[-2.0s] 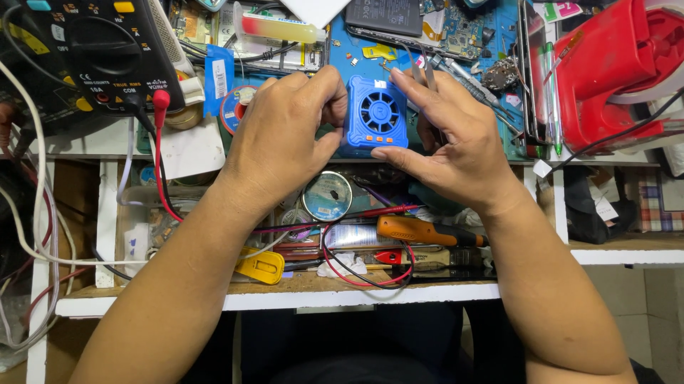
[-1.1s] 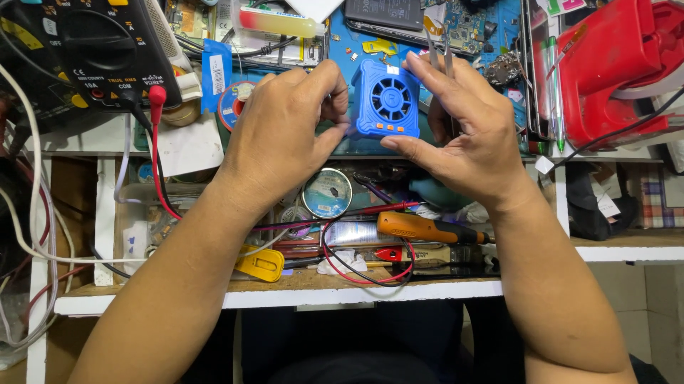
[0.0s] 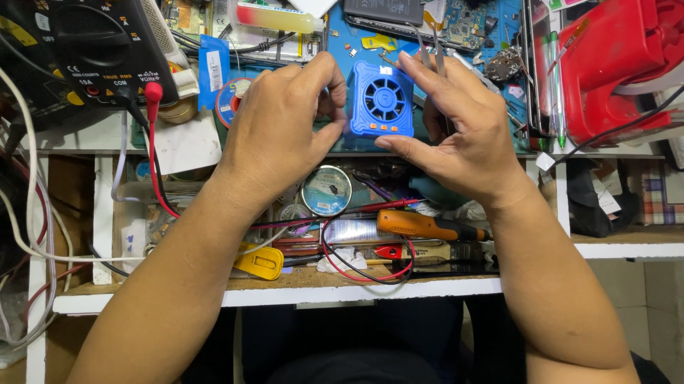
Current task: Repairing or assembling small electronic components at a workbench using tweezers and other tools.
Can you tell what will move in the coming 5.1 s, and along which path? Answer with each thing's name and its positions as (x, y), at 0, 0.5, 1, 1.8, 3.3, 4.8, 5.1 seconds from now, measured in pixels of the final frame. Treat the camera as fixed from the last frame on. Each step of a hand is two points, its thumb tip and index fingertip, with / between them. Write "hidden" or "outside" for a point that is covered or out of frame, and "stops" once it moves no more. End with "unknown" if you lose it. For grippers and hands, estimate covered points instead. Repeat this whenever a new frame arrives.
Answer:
small blue cooling fan: (383, 100) (391, 94) (400, 91) (396, 92) (384, 113) stops
curved metal tweezers: (433, 59) (443, 53) (448, 52) (446, 52) (487, 60) (496, 58) (481, 62)
tiny metal electronic component: hidden hidden hidden hidden hidden (428, 93) (412, 104)
left hand: (339, 121)/(333, 103) (338, 127)/(331, 104) (341, 153)/(344, 127) (338, 138)/(347, 135) (393, 169)/(344, 79) (412, 121)/(402, 102) (407, 112)/(398, 110)
right hand: (380, 142)/(404, 58) (386, 134)/(413, 53) (389, 135)/(418, 52) (387, 135)/(416, 52) (450, 95)/(452, 79) (442, 86)/(433, 85) (426, 97)/(420, 96)

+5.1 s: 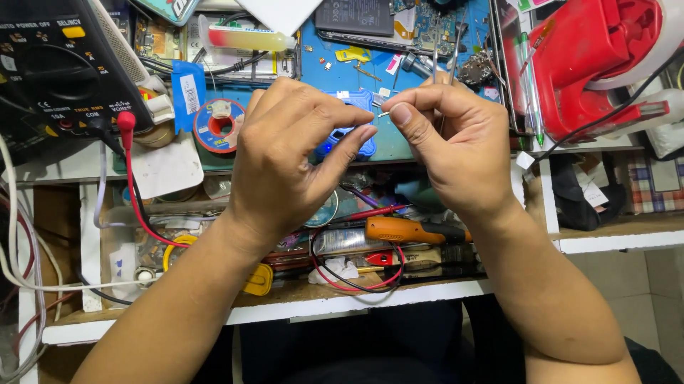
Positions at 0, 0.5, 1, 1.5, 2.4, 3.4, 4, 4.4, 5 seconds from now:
curved metal tweezers: (445, 70) (444, 78) (445, 95) (409, 111) (449, 90) (418, 90) (397, 102) (386, 108) (384, 108)
tiny metal electronic component: (383, 114) (375, 120) (372, 120) (355, 95) (379, 126) (334, 91) (332, 88) (338, 91) (343, 94)
left hand: (374, 124)/(365, 122) (371, 126)/(365, 124) (370, 121)/(370, 122) (346, 111)/(354, 104) (367, 134)/(375, 130) (319, 95)/(327, 103) (314, 93)/(319, 107) (326, 95)/(328, 104) (333, 98)/(333, 109)
right hand: (395, 107)/(390, 106) (385, 117)/(383, 109) (377, 130)/(380, 108) (362, 146)/(366, 104) (384, 121)/(388, 112) (415, 113)/(446, 89) (408, 98)/(403, 95) (399, 103)/(391, 94) (395, 103)/(387, 92)

